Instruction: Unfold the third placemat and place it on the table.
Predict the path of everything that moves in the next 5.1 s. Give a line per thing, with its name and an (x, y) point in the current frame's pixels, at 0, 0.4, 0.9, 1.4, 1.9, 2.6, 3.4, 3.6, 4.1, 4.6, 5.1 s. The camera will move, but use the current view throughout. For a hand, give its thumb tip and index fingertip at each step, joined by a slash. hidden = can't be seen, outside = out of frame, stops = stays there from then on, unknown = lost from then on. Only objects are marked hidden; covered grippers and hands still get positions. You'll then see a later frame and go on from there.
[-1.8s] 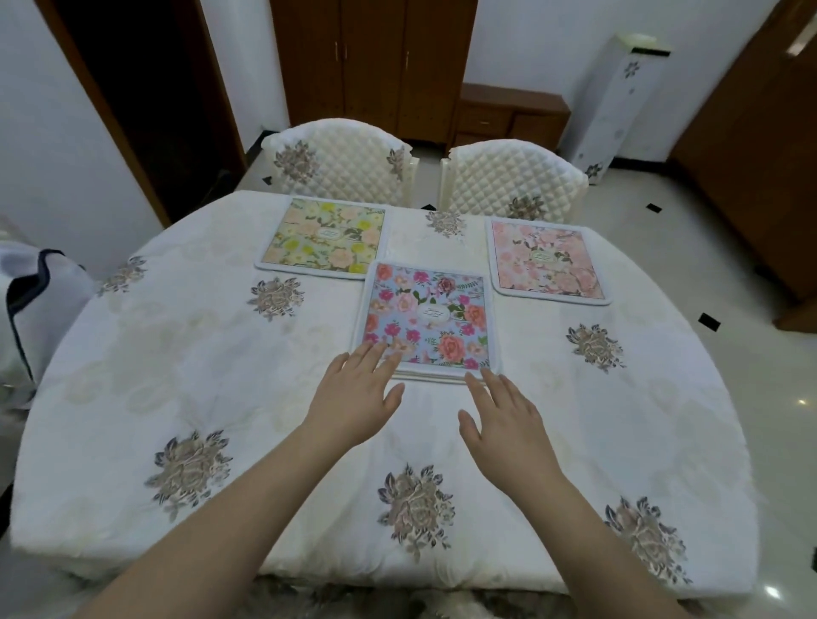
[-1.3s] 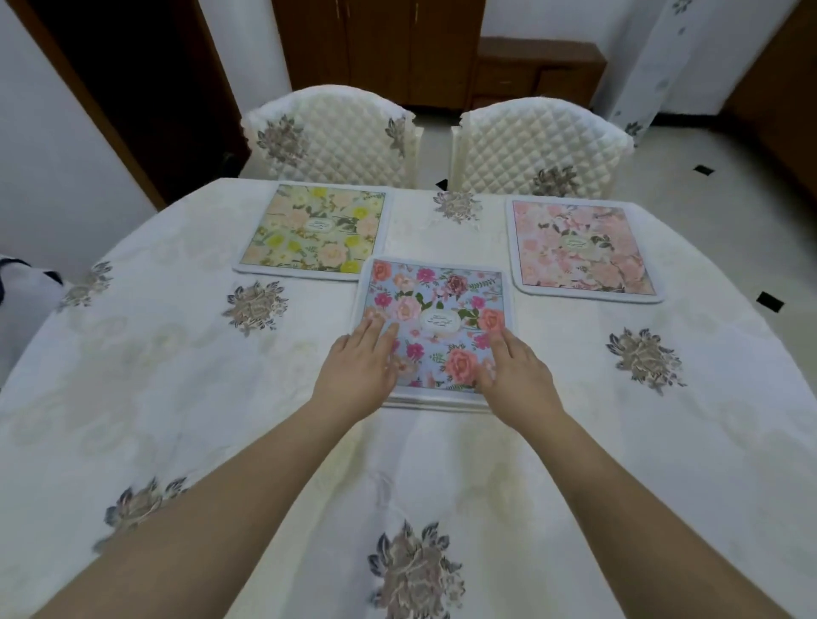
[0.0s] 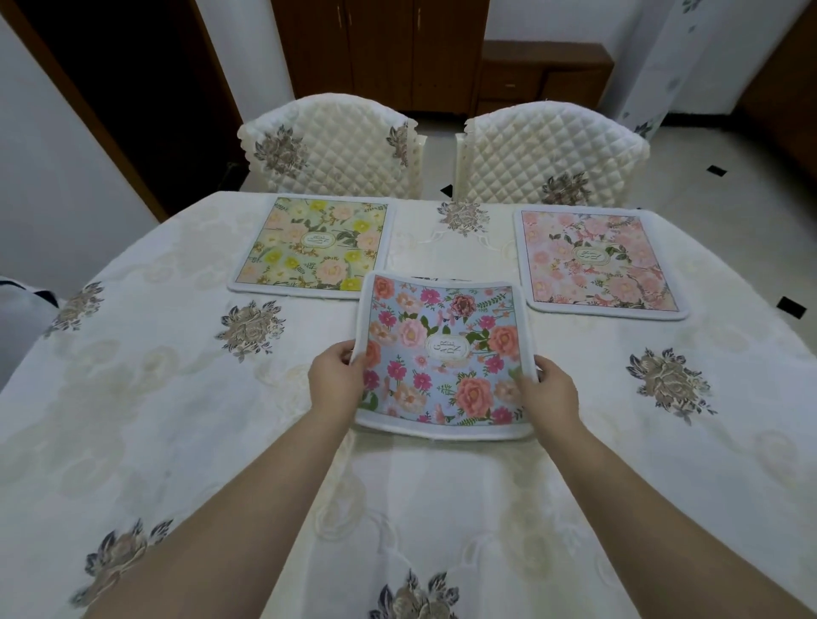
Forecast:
blue placemat with pink and orange roses: (443, 352) (454, 389) (526, 538) outside (701, 614) (690, 580) (683, 573) stops
left hand: (362, 349)/(357, 342) (366, 388)/(351, 389) (420, 505)/(415, 482) (475, 580)/(467, 573) (572, 581)/(572, 597) (573, 566)/(560, 563) (638, 504)/(618, 461) (632, 503)/(616, 459) (587, 502)/(556, 446) (669, 604)/(649, 540) outside/(605, 560)
right hand: (520, 370)/(526, 354) (544, 416)/(555, 399) (658, 603)/(671, 590) outside outside outside (657, 495)/(650, 441) (659, 489)/(653, 446) (734, 492)/(732, 452) (695, 590)/(684, 528) (771, 614)/(770, 557)

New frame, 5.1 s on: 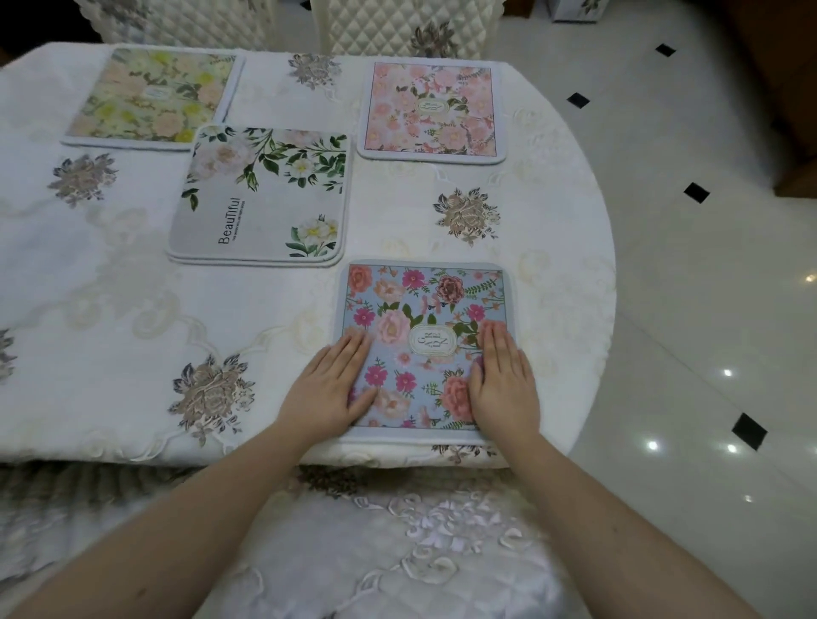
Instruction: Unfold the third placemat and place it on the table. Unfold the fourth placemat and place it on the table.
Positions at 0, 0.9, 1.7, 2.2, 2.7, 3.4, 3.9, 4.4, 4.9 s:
white floral placemat printed 'Beautiful': (263, 191) (263, 191) (263, 191) (263, 191) (263, 191) (260, 192) (254, 188) (199, 199) (70, 298)
left hand: (374, 387)/(364, 338) (330, 361)/(323, 333) (165, 323)/(165, 277) (108, 283)/(111, 236) (177, 235)/(182, 203) (206, 228)/(188, 198) (169, 189)/(150, 167) (101, 216)/(94, 190) outside
right hand: (477, 364)/(492, 330) (436, 343)/(449, 329) (241, 319)/(272, 288) (195, 286)/(227, 252) (270, 244)/(290, 219) (303, 227)/(330, 208) (322, 200)/(342, 183) (278, 227)/(284, 201) (146, 327)/(151, 305)

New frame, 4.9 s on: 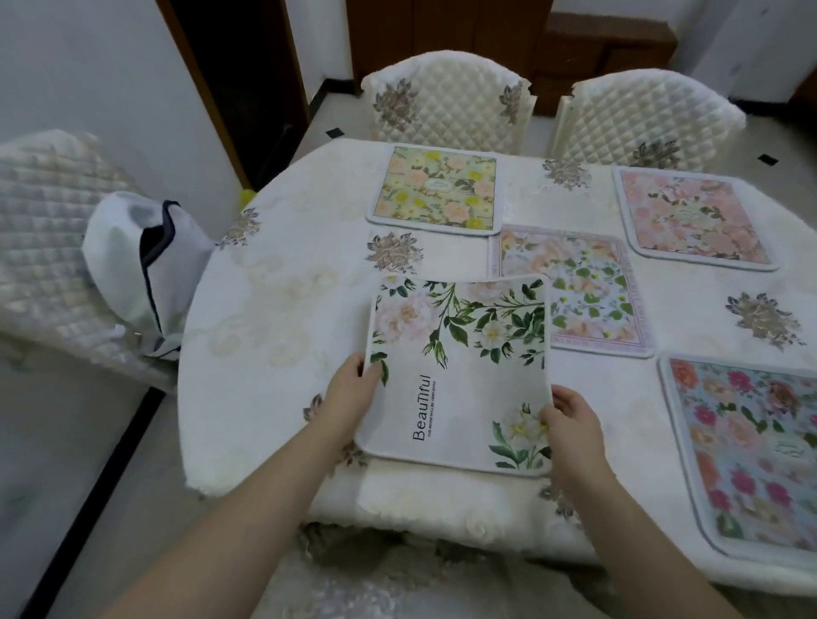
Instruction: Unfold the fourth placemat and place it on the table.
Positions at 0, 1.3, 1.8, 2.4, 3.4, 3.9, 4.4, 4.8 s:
white floral placemat printed 'Beautiful': (457, 371) (408, 413) stops
left hand: (378, 364)/(376, 372) (322, 414)/(314, 397) (386, 364)/(385, 339) (357, 358)/(346, 325) (344, 418)/(336, 377) (335, 416)/(325, 375) (388, 409)/(376, 365) (508, 461)/(508, 387)
right hand: (547, 410)/(544, 388) (489, 467)/(500, 440) (420, 366)/(427, 338) (471, 370)/(494, 344) (460, 436)/(480, 401) (469, 441)/(493, 405) (518, 460)/(548, 419) (635, 532)/(669, 484)

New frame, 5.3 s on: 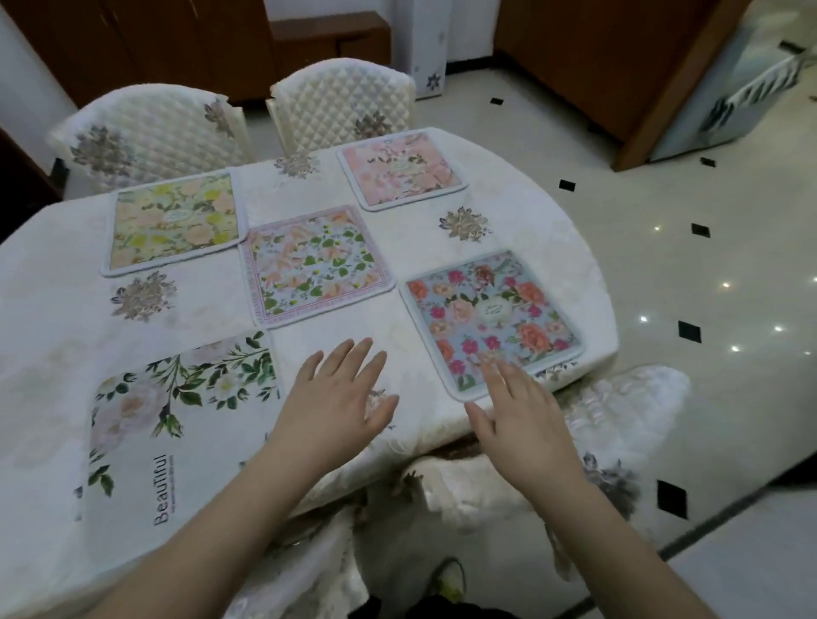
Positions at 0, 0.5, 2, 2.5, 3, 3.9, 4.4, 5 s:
left hand: (394, 393)/(384, 346) (459, 378)/(442, 333) (712, 262)/(674, 246) (805, 192)/(753, 179) (727, 142)/(689, 132) (613, 23)/(579, 22) outside outside
right hand: (470, 398)/(484, 355) (539, 377)/(551, 337) (786, 266)/(764, 241) outside (787, 132)/(754, 127) (650, 22)/(628, 26) outside outside

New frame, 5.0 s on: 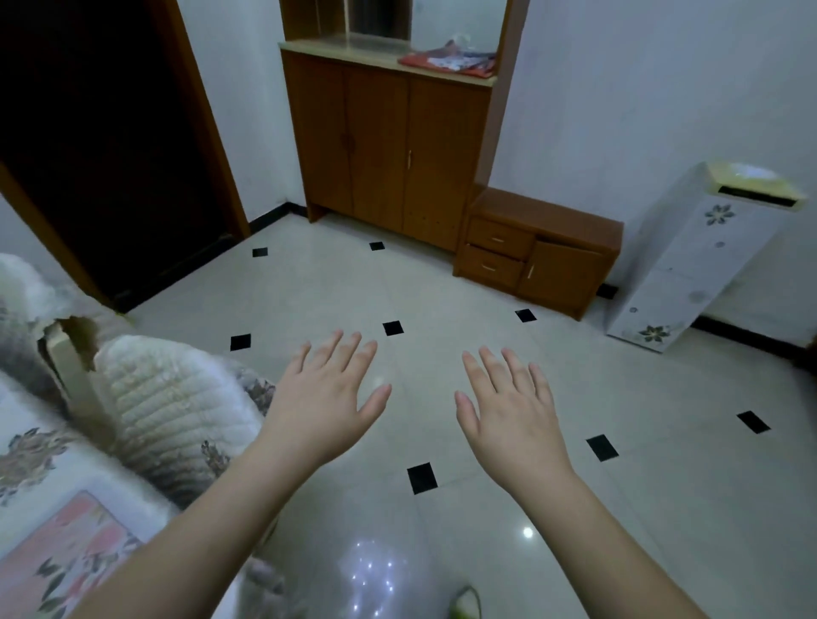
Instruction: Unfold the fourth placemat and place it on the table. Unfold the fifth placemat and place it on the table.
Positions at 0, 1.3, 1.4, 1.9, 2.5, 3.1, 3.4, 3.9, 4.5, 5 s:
left hand: (387, 383)/(373, 335) (215, 206)/(190, 206) (199, 211)/(174, 216) (132, 203)/(103, 215) outside outside outside outside outside outside
right hand: (464, 394)/(474, 369) (262, 192)/(253, 187) (242, 188)/(232, 184) (163, 175)/(151, 178) outside outside outside outside outside outside

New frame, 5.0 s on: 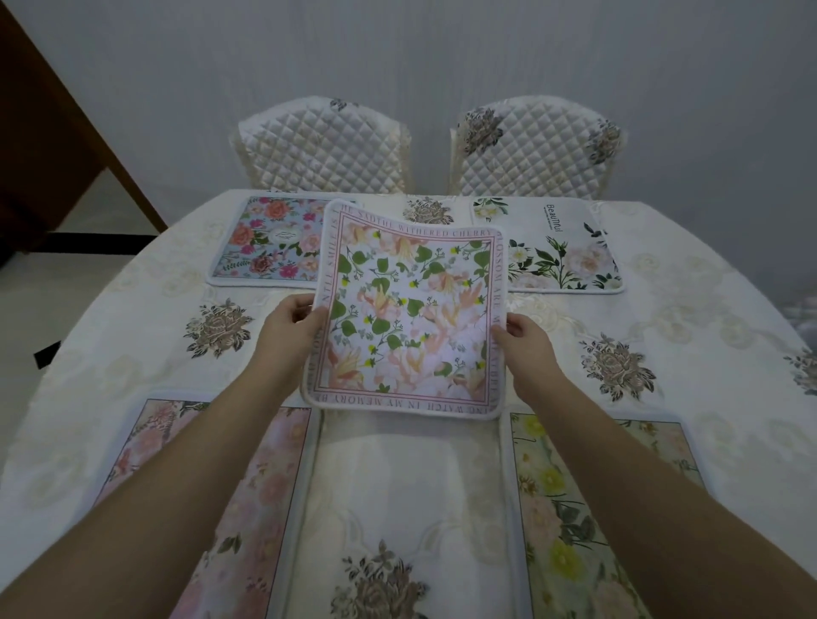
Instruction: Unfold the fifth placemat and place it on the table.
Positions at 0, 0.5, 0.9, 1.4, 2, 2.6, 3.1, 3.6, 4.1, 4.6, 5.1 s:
lily placemat with pink lettered border: (408, 310) (448, 416) outside hidden hidden hidden outside outside outside outside outside
left hand: (326, 307)/(327, 302) (305, 387)/(313, 360) (397, 528)/(420, 486) unknown
right hand: (495, 328)/(495, 320) (588, 446)/(581, 427) outside unknown

